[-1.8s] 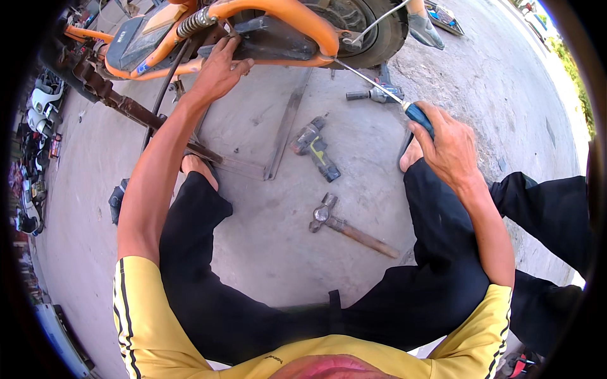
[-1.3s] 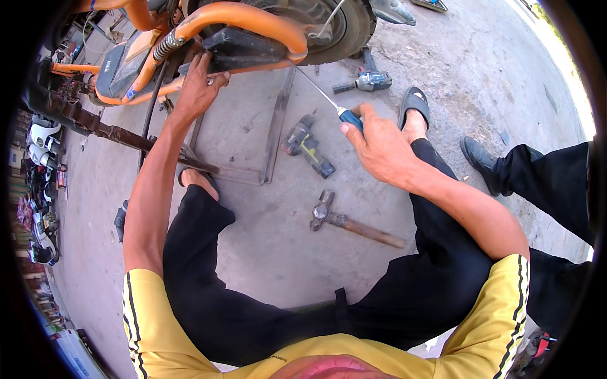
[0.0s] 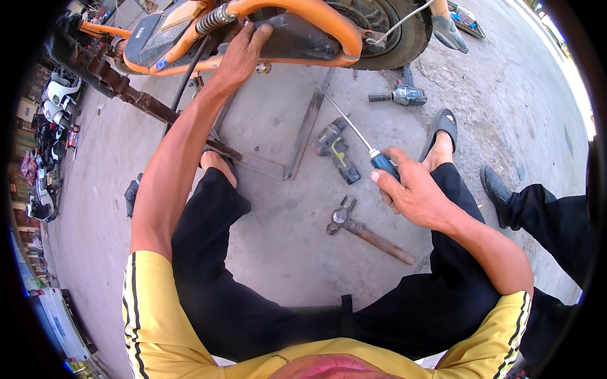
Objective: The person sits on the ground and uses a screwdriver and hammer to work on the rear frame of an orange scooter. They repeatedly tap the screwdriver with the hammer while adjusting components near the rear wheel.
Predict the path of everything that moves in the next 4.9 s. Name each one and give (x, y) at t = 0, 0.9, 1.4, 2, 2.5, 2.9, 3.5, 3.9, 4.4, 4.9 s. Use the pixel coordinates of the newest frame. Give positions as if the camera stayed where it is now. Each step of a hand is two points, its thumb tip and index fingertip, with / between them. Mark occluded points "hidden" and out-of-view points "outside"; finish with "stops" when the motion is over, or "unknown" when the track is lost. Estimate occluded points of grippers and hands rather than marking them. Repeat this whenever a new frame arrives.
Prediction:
blue-handled screwdriver: (372, 151) (284, 145) (267, 123) (259, 109) (240, 134) (219, 123) (212, 114) (212, 111) stops
left hand: (269, 26)/(263, 28) (287, 110)/(292, 106) (271, 93)/(277, 89) (267, 84)/(276, 86) (238, 139)/(249, 141) (227, 161)/(227, 161) (203, 141)/(211, 147) (199, 138)/(208, 145) (195, 131)/(202, 141) (194, 131)/(205, 143)
right hand: (375, 174)/(381, 166) (269, 178)/(275, 169) (247, 150)/(251, 147) (233, 135)/(251, 116) (231, 149)/(232, 142) (208, 134)/(223, 132) (216, 100)/(212, 111) (216, 98)/(213, 107) stops

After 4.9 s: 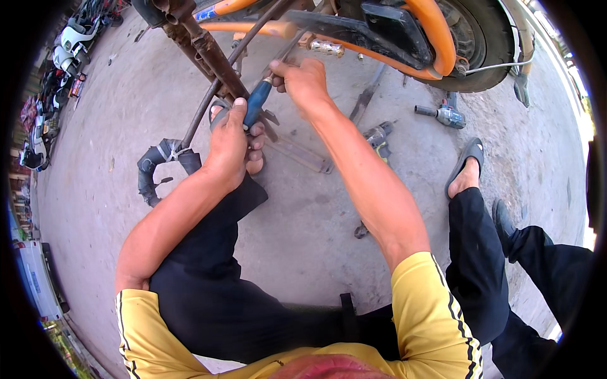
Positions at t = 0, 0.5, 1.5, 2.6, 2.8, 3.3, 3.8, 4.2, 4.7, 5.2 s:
blue-handled screwdriver: (270, 77) (272, 78) (320, 106) (317, 93) (319, 94) (318, 92) (320, 96) (322, 92) (327, 93) (325, 86)
left hand: (246, 97)/(253, 114) (265, 105)/(255, 116) (320, 147)/(305, 152) (321, 101)/(323, 105) (324, 104)/(324, 106) (314, 88)/(332, 105) (321, 97)/(331, 107) (321, 98)/(331, 101) (336, 101)/(335, 98) (334, 88)/(338, 86)
right hand: (275, 65)/(271, 74) (278, 63)/(273, 64) (330, 82)/(318, 80) (334, 66)/(321, 59) (334, 68)/(321, 62) (332, 65)/(320, 60) (334, 68)/(319, 62) (338, 65)/(322, 56) (367, 100)/(367, 88) (379, 189)/(394, 178)

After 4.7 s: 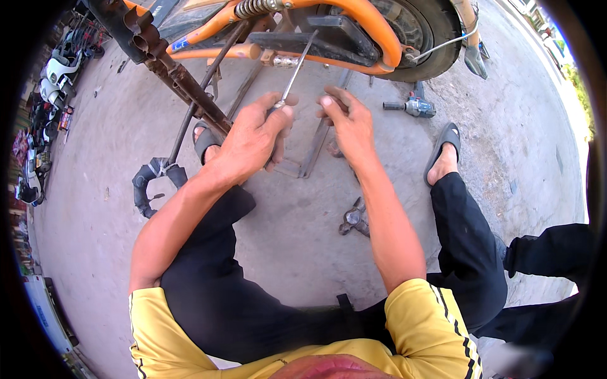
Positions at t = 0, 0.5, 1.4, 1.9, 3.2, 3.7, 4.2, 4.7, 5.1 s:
blue-handled screwdriver: (282, 102) (279, 97) (284, 90) (283, 88) (290, 93) (295, 96) (290, 89) (287, 94) (277, 101)
ball-peen hammer with wooden handle: (366, 228) (366, 228) (360, 245) (348, 258) (279, 273) (278, 247) (317, 228) (360, 233) (360, 233)
left hand: (288, 108)/(291, 106) (285, 97)/(292, 95) (296, 81)/(300, 93) (295, 81)/(303, 92) (303, 81)/(313, 94) (307, 81)/(316, 94) (304, 79)/(313, 95) (303, 79)/(308, 96) (272, 117)/(261, 104)
right hand: (324, 104)/(324, 93) (357, 187)/(370, 174) (353, 233)/(367, 221) (337, 231)/(344, 230) (280, 251)/(282, 231) (283, 243)/(287, 220) (306, 230)/(318, 215) (297, 134)/(260, 142) (275, 118)/(257, 129)

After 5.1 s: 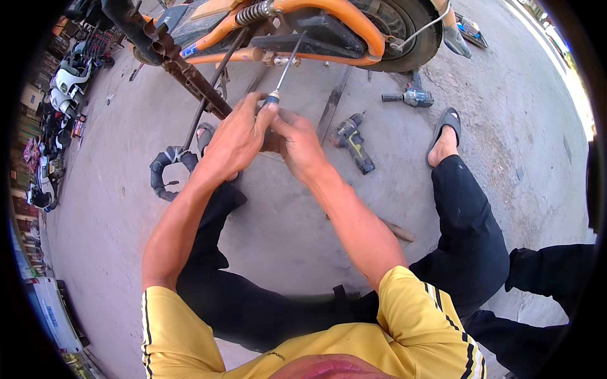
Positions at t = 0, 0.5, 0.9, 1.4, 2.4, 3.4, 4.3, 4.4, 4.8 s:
blue-handled screwdriver: (276, 92) (279, 92) (283, 91) (282, 92) (315, 149) (314, 124) (319, 111) (321, 112) (316, 110)
left hand: (271, 105)/(263, 97) (287, 112)/(272, 94) (288, 109)/(275, 98) (284, 105)/(275, 101) (314, 155)/(312, 155) (316, 137)/(308, 130) (325, 125)/(313, 122) (324, 125)/(314, 124) (306, 115)/(320, 121)
right hand: (274, 106)/(260, 117) (349, 26)/(361, 12) (334, 13)/(346, 2) (333, 13)/(348, 2) (357, 42)/(365, 12) (364, 45)/(369, 14) stops

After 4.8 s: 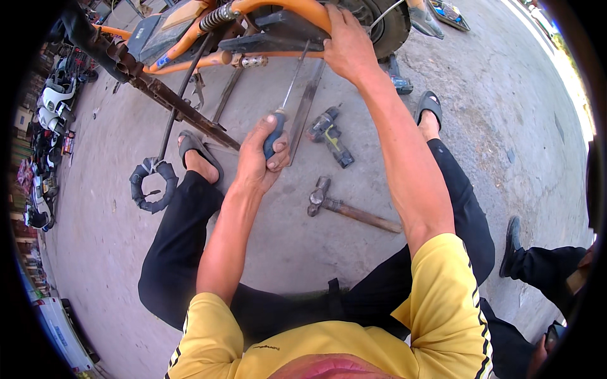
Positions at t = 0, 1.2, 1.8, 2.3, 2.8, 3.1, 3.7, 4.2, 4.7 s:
blue-handled screwdriver: (282, 109) (288, 109) (279, 103) (283, 106) (278, 101) (290, 98) (291, 94) (297, 94) (298, 93)
ball-peen hammer with wooden handle: (345, 210) (344, 209) (344, 213) (342, 215) (339, 214) (342, 213) (314, 234) (292, 234) (289, 237)
left hand: (271, 115)/(287, 120) (281, 105)/(298, 117) (272, 100)/(291, 104) (272, 103)/(295, 104) (280, 99)/(287, 104) (291, 96)/(302, 100) (296, 90)/(307, 95) stops
right hand: (333, 36)/(330, 7) (336, 197)/(344, 179) (335, 217)/(341, 202) (330, 218)/(340, 206) (329, 218)/(339, 205) (330, 217)/(342, 204) (308, 245)/(315, 221) (290, 242)/(294, 216) (286, 244)/(293, 219)

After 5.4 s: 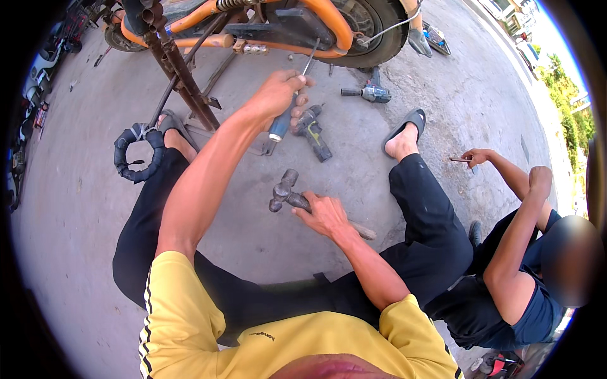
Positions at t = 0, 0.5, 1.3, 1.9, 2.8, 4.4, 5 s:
blue-handled screwdriver: (298, 86) (297, 88) (294, 93) (295, 92) (285, 91) stops
ball-peen hammer with wooden handle: (308, 206) (324, 204) stops
left hand: (305, 79)/(312, 86) (302, 75)/(308, 82) (298, 114)/(283, 99) (284, 103)/(287, 114) (279, 105)/(271, 115) (278, 104)/(258, 104) (286, 117)/(262, 119)
right hand: (295, 209)/(306, 199) (282, 118)/(266, 121) (296, 94)/(282, 95) (289, 88)/(278, 94) (286, 91)/(276, 90) (282, 89)/(271, 91) (281, 96)/(272, 97)

